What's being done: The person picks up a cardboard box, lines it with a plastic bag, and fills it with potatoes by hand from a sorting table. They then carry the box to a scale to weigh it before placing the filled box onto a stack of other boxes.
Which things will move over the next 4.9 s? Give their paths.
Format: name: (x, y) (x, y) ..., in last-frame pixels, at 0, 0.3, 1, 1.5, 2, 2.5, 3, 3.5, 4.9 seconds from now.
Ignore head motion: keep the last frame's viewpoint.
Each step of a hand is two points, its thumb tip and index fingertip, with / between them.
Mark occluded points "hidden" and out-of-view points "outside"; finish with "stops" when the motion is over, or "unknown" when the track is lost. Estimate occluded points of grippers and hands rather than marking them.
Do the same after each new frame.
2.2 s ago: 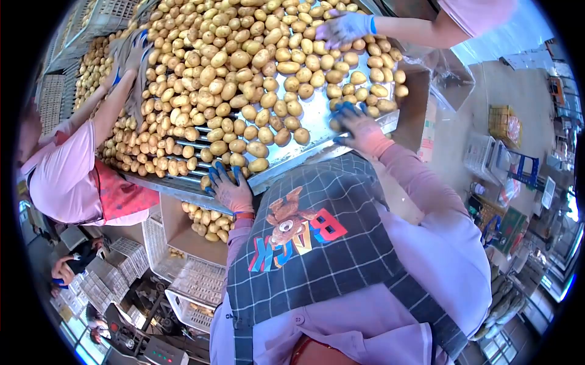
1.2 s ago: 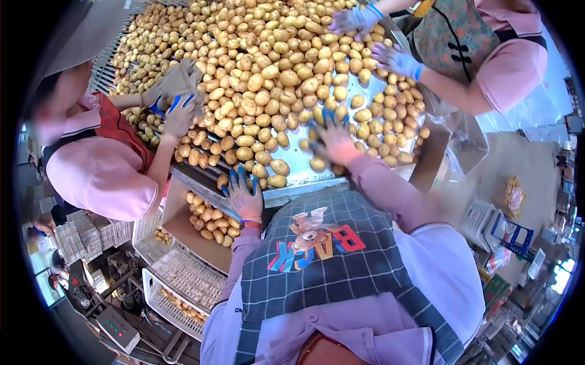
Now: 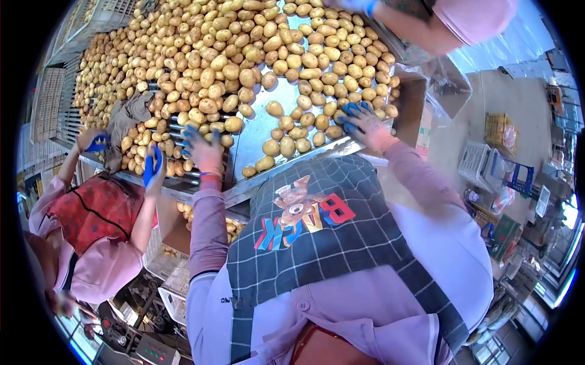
handful of small potatoes: hidden hidden hidden hidden hidden (192, 157) (162, 209) hidden (182, 309)
left hand: (213, 132)/(191, 128) (270, 168)/(262, 151) (229, 179)/(246, 165) (193, 182)/(181, 175) (182, 167)/(173, 167) (203, 154)/(195, 153) (154, 227)/(153, 214) (195, 281)/(192, 277) (190, 299)/(188, 301)
right hand: (350, 132)/(345, 115) (317, 98)/(312, 80) (255, 171)/(244, 160) (291, 70)/(293, 66) (326, 124)/(315, 110) (310, 113)/(306, 101) (221, 121)/(212, 110) (221, 121)/(223, 114) (226, 122)/(217, 117)

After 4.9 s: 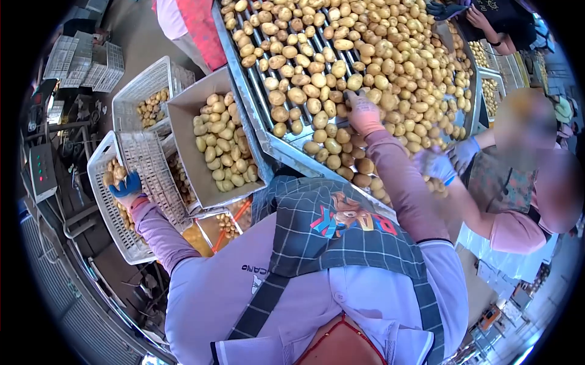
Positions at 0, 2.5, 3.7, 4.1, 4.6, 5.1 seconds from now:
small yellow potato: hidden hidden hidden (282, 83) (270, 90) (265, 79)
left hand: (132, 173)/(127, 173) (186, 101)/(188, 94) (230, 61)/(224, 56) (286, 93)/(282, 77) (267, 88)/(271, 77) (267, 78)/(269, 75)
right hand: (351, 108)/(350, 97) (327, 135)/(327, 122) (339, 141)/(336, 126) (335, 140)/(335, 124) (336, 140)/(336, 125) (341, 142)/(341, 126)

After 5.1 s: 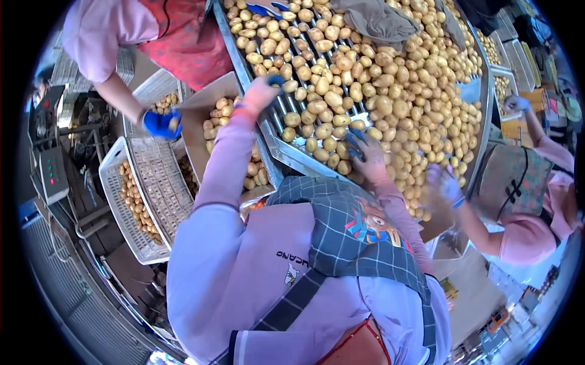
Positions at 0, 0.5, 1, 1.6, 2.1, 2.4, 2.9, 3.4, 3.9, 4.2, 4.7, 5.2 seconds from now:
small yellow potato: hidden hidden hidden (341, 132) (323, 153) hidden hidden hidden hidden hidden hidden hidden
handful of small potatoes: hidden hidden hidden hidden hidden hidden hidden hidden (324, 90) (324, 101) (326, 119) (327, 137)
left hand: (277, 87)/(279, 84) (145, 200)/(143, 196) (363, 147)/(364, 140) (340, 144)/(346, 128) (324, 156)/(322, 144) (334, 115)/(345, 91) (309, 160)/(323, 138) (339, 152)/(343, 132) (332, 92)/(328, 85) (321, 69)/(323, 55) (331, 90)/(336, 88) (333, 123)/(337, 114)
right hand: (352, 152)/(353, 135) (386, 170)/(389, 158) (405, 198)/(414, 190) (385, 208)/(388, 196) (370, 190)/(371, 175) (416, 193)/(423, 185) (412, 183)/(418, 171) (395, 183)/(397, 168) (372, 164)/(383, 149) (362, 112)/(362, 98) (346, 101)/(345, 96) (369, 139)/(373, 122)

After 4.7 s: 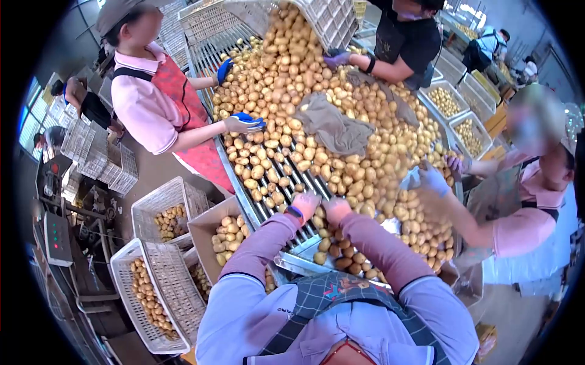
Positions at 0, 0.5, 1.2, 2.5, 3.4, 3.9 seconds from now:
handful of small potatoes: (312, 227) (316, 241) (241, 259) hidden hidden hidden
left hand: (313, 202)/(317, 200) (318, 229)/(321, 221) (234, 258)/(232, 254) (316, 243)/(309, 228) (269, 187)/(255, 176) (353, 244)/(356, 232)
right hand: (327, 209)/(325, 205) (350, 235)/(349, 221) (344, 247)/(348, 229) (371, 281)/(370, 269) (372, 251)/(377, 237) (372, 195)/(372, 193)

